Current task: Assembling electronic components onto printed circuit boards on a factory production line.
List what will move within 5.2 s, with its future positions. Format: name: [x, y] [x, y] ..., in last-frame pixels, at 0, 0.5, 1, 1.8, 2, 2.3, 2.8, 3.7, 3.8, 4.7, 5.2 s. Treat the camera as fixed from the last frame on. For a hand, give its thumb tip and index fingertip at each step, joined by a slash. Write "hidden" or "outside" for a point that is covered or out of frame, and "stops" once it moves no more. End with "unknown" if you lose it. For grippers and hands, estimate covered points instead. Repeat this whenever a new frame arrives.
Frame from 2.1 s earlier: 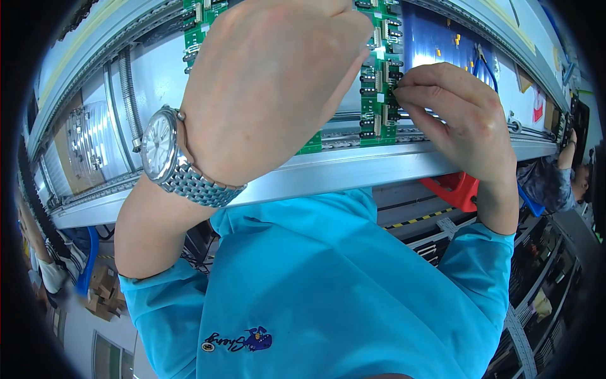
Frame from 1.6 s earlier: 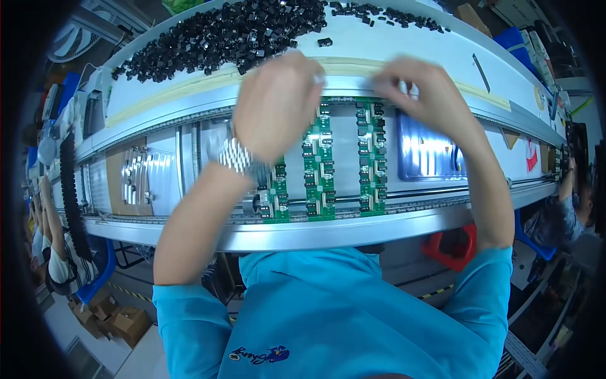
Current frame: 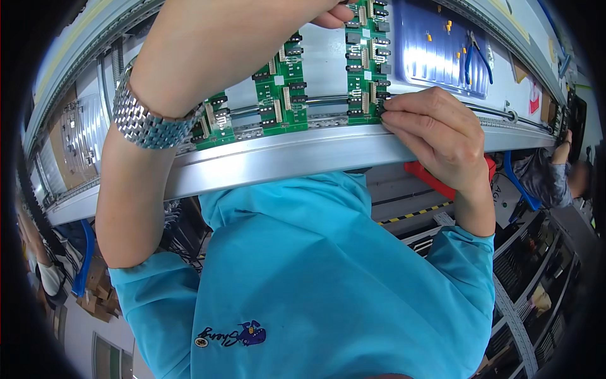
small black component: hidden [355, 23] [351, 88] stops
left hand: outside [336, 32]/[353, 25] [337, 99]/[353, 90] [314, 67]/[337, 40] outside outside outside outside outside outside outside
right hand: [392, 127]/[389, 119] [392, 127]/[392, 116] [405, 120]/[411, 113] [415, 98]/[419, 90] outside outside outside outside outside outside outside

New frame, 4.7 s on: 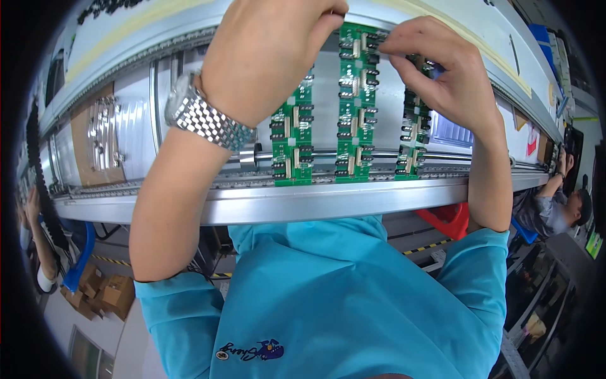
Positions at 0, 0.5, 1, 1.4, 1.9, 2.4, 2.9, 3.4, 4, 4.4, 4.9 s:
small black component: [339, 16] [357, 29] [350, 26] [351, 29] stops
small black component: hidden hidden hidden outside [419, 71] [379, 94] [376, 98] stops
small black component: hidden hidden hidden hidden hidden hidden hidden [346, 50] [348, 67] stops
left hand: [341, 18]/[342, 14] [349, 32]/[355, 23] [336, 32]/[340, 23] [339, 33]/[342, 24] outside outside outside [351, 60]/[364, 40] [333, 73]/[346, 66] [331, 74]/[346, 67] [332, 61]/[337, 53]
right hand: [386, 54]/[378, 40] outside outside outside [416, 81]/[411, 67] [395, 104]/[389, 95] [391, 104]/[385, 97] [397, 91]/[395, 81] outside outside outside

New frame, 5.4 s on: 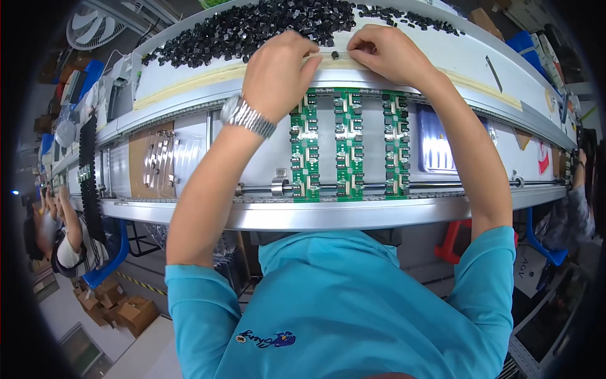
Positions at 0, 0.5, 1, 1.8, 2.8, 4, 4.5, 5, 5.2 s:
small black component: [351, 52] [387, 100] [370, 162] [361, 164] stops
small black component: [335, 55] [343, 53] [344, 74] [345, 115] [340, 149] stops
small black component: hidden hidden hidden hidden hidden [322, 42] [352, 99] [383, 179] [384, 186]
small black component: hidden hidden hidden hidden hidden hidden [341, 165] [340, 177] [338, 177]
left hand: [313, 59]/[311, 52] [337, 66]/[337, 59] [324, 106]/[331, 102] [329, 126]/[335, 120] [329, 154]/[339, 145] [309, 50]/[307, 43] [334, 172]/[341, 161] [333, 185]/[340, 173] [333, 187]/[338, 175]
right hand: [355, 52]/[355, 47] [398, 112]/[389, 106] [382, 176]/[373, 172] [377, 174]/[369, 171] [342, 34]/[342, 23] [332, 46]/[330, 37] [365, 56]/[358, 49] [391, 190]/[388, 179] [392, 198]/[390, 190]

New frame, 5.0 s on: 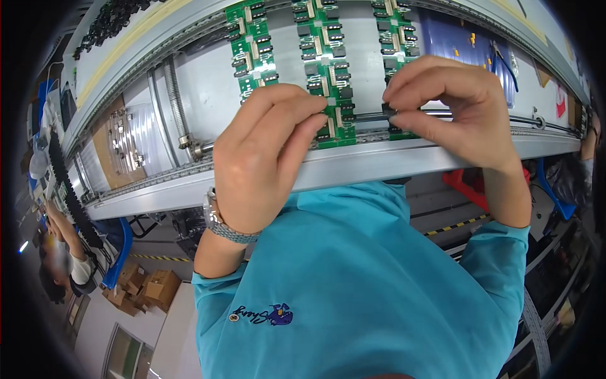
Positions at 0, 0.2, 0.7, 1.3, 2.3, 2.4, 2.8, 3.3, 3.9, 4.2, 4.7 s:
small black component: [388, 110] [391, 120] [401, 155] [392, 154] [362, 129] [365, 127] hidden hidden hidden hidden hidden
small black component: hidden hidden hidden hidden hidden hidden hidden outside outside [305, 7] outside
left hand: [312, 124]/[319, 105] [312, 128]/[316, 109] [310, 121]/[318, 106] [309, 120]/[320, 103] [239, 130]/[238, 110] [235, 136]/[234, 118] [260, 148]/[251, 135] outside outside [208, 1]/outside [222, 13]/[232, 8]
right hand: [402, 125]/[396, 110] [403, 138]/[400, 127] [400, 171]/[402, 159] [396, 170]/[392, 153] [379, 141]/[372, 135] [382, 137]/[375, 131] [351, 17]/[336, 4] outside outside [313, 10]/outside [294, 7]/[284, 3]

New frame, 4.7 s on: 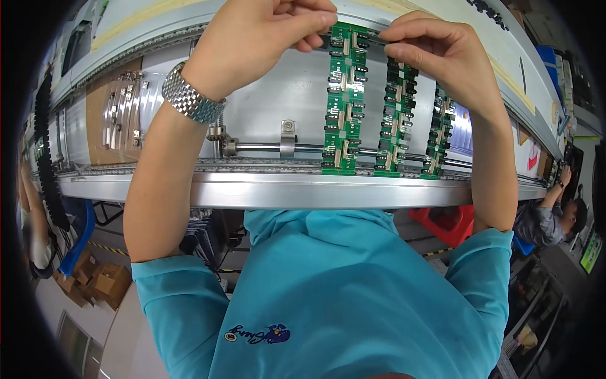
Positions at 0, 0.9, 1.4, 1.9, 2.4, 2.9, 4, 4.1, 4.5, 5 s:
small black component: [383, 41] [363, 60] stops
small black component: hidden hidden hidden hidden hidden hidden [422, 36] [436, 29] [438, 23] [426, 43]
left hand: [330, 25]/[336, 24] [329, 32]/[327, 33] [332, 35]/[328, 42] [336, 31]/[335, 29] [333, 33]/[330, 24] [319, 27]/[320, 15] outside outside outside [295, 24]/[299, 13]
right hand: [390, 55]/[385, 47] [374, 64]/[368, 59] [376, 67]/[370, 62] [380, 57]/[376, 48] [387, 50]/[384, 41] outside [431, 48]/[425, 39] [434, 41]/[429, 33] [443, 33]/[440, 24] [429, 54]/[425, 44]

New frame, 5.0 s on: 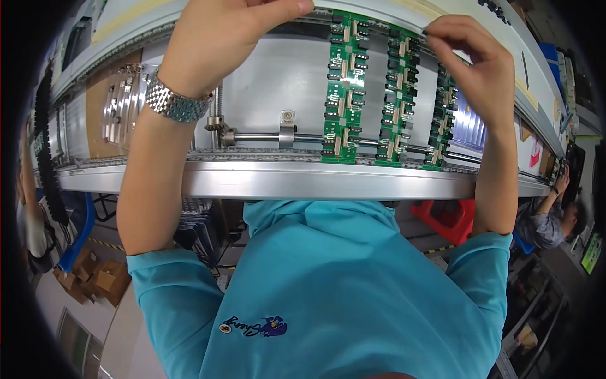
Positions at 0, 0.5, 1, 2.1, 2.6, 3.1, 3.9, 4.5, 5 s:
small black component: [426, 32] [369, 78] [368, 80] [352, 80] [352, 80] [352, 80] hidden hidden hidden
small black component: hidden hidden hidden hidden hidden hidden [450, 13] [455, 17] [376, 115]
left hand: [295, 13]/[298, 2] [320, 28]/[329, 26] [319, 41]/[327, 40] [317, 57]/[331, 53] [320, 59]/[335, 54] [321, 56]/[335, 51] outside outside [284, 26]/[284, 25]
right hand: [430, 43]/[425, 34] [383, 92]/[374, 84] [381, 90]/[371, 82] outside outside outside [450, 17]/[444, 16] [454, 23]/[447, 11] [393, 129]/[385, 122]

